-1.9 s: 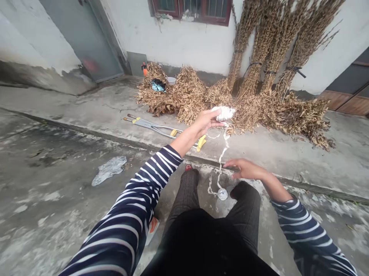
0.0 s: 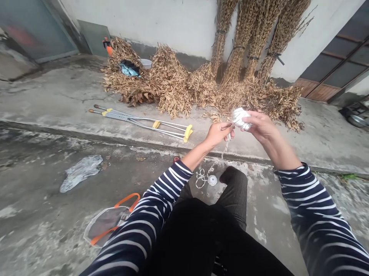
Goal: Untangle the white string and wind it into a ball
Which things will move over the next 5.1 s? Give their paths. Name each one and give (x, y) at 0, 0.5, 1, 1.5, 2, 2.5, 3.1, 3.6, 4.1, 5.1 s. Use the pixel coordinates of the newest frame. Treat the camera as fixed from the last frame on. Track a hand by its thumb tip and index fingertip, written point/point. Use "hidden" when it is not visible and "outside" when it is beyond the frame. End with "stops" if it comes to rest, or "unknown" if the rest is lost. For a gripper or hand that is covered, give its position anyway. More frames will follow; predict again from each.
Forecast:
white string ball with loose tail: (240, 118) (241, 119) (235, 123) (238, 124) (242, 123) (238, 121) (224, 135) (219, 149) (220, 150) (227, 139)
left hand: (234, 129)/(236, 130) (224, 131)/(227, 129) (234, 130)/(233, 134) (235, 130)/(233, 132) (235, 140)/(234, 132) (224, 140)/(227, 143) (217, 141)/(218, 145) (212, 130)/(216, 134) (213, 143)/(210, 144) (220, 146)/(224, 146)
right hand: (239, 120)/(240, 115) (238, 121)/(238, 116) (233, 125)/(235, 119) (237, 125)/(236, 119) (241, 125)/(241, 120) (235, 123)/(238, 116) (226, 136)/(221, 134) (222, 154)/(217, 143) (221, 155)/(220, 145) (228, 142)/(227, 135)

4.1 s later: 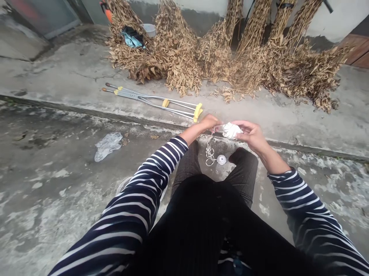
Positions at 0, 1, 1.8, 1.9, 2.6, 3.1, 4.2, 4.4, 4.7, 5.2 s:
white string ball with loose tail: (231, 131) (240, 118) (257, 98) (257, 100) (246, 108) (248, 106) (248, 110) (243, 113) (235, 127) (234, 129)
left hand: (223, 123)/(221, 124) (232, 126)/(236, 126) (237, 126)/(236, 130) (238, 126)/(237, 129) (244, 117)/(244, 112) (240, 120)/(241, 121) (235, 135)/(231, 142) (236, 134)/(232, 141) (232, 110)/(229, 116) (235, 117)/(229, 121)
right hand: (232, 137)/(232, 125) (242, 122)/(240, 113) (256, 103)/(260, 92) (257, 104)/(259, 93) (248, 111)/(248, 101) (250, 109)/(250, 100) (245, 111)/(245, 107) (244, 118)/(241, 113) (237, 132)/(232, 126) (235, 135)/(236, 119)

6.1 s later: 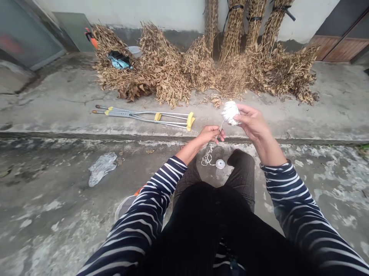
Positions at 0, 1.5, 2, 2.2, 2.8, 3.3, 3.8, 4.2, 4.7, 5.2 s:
white string ball with loose tail: (231, 113) (228, 110) (233, 107) (235, 107) (225, 110) (230, 106) (230, 111) (218, 135) (218, 137) (224, 123)
left hand: (223, 133)/(223, 134) (236, 128)/(232, 128) (223, 127)/(220, 129) (222, 134)/(220, 136) (227, 142)/(227, 144) (230, 139)/(235, 139) (224, 141)/(223, 147) (216, 117)/(215, 123) (213, 132)/(209, 133) (227, 129)/(226, 129)
right hand: (231, 118)/(232, 107) (228, 114)/(229, 103) (231, 111)/(234, 101) (233, 110)/(237, 101) (224, 116)/(224, 102) (229, 110)/(231, 99) (229, 115)/(226, 109) (220, 136)/(215, 130) (219, 143)/(218, 132) (226, 126)/(225, 117)

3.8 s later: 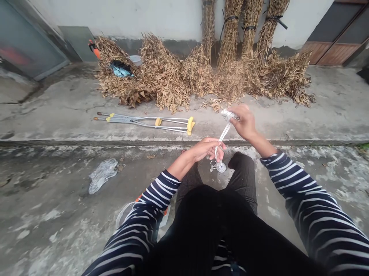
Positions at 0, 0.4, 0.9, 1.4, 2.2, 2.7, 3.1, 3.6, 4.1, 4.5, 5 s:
white string ball with loose tail: (229, 115) (218, 138) (218, 140) (224, 127) (266, 89) (233, 117) (228, 128) (227, 132) (234, 129) (243, 119) (233, 128)
left hand: (224, 144)/(223, 150) (216, 121)/(214, 127) (213, 136)/(209, 136) (227, 132)/(226, 132) (202, 147)/(201, 152) (234, 129)/(232, 119) (231, 136)/(228, 138) (230, 140)/(227, 140) (231, 144)/(229, 137) (223, 148)/(222, 152) (225, 148)/(220, 153)
right hand: (228, 118)/(224, 113) (220, 139)/(215, 134) (219, 146)/(218, 135) (225, 129)/(224, 120) (264, 94)/(267, 83) (235, 121)/(235, 112) (230, 130)/(231, 122) (226, 139)/(226, 127) (231, 132)/(237, 127) (239, 121)/(246, 116) (234, 131)/(233, 127)

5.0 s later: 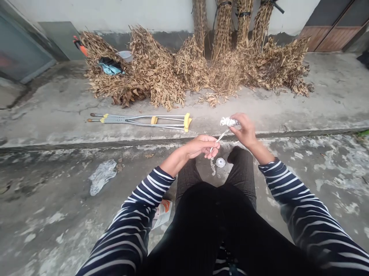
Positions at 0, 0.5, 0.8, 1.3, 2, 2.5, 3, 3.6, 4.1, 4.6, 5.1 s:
white string ball with loose tail: (229, 122) (219, 143) (222, 137) (231, 113) (226, 136) (238, 114) (226, 141) (237, 111) (225, 130) stops
left hand: (220, 144)/(217, 148) (212, 121)/(209, 128) (219, 133)/(213, 140) (225, 139)/(223, 144) (222, 131)/(220, 135) (226, 146)/(220, 151) (220, 125)/(218, 130) (223, 141)/(219, 148) (217, 122)/(215, 126) (222, 133)/(223, 124) (219, 138)/(221, 143)
right hand: (230, 126)/(229, 121) (222, 147)/(218, 139) (223, 142)/(222, 127) (231, 118)/(231, 109) (229, 142)/(227, 128) (237, 121)/(237, 111) (229, 146)/(224, 135) (231, 115)/(235, 107) (227, 134)/(221, 128) (232, 135)/(224, 124) (229, 134)/(226, 126)

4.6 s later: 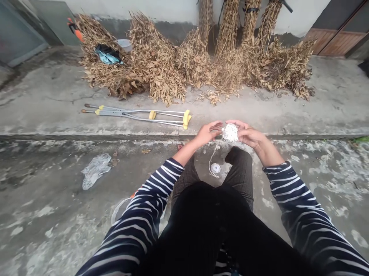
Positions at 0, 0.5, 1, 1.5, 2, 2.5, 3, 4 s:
white string ball with loose tail: (230, 133) (228, 132) (232, 125) (225, 139) (228, 134) (238, 107) (235, 101) (230, 106)
left hand: (223, 133)/(224, 124) (220, 138)/(222, 143) (217, 150)/(218, 153) (217, 125)/(217, 128) (221, 137)/(221, 143) (225, 138)/(223, 147) (213, 130)/(213, 131) (228, 131)/(227, 135)
right hand: (234, 136)/(226, 124) (231, 135)/(228, 126) (232, 131)/(230, 121) (229, 144)/(223, 134) (229, 139)/(230, 130) (237, 114)/(240, 104) (235, 110)/(240, 95) (230, 113)/(232, 102)

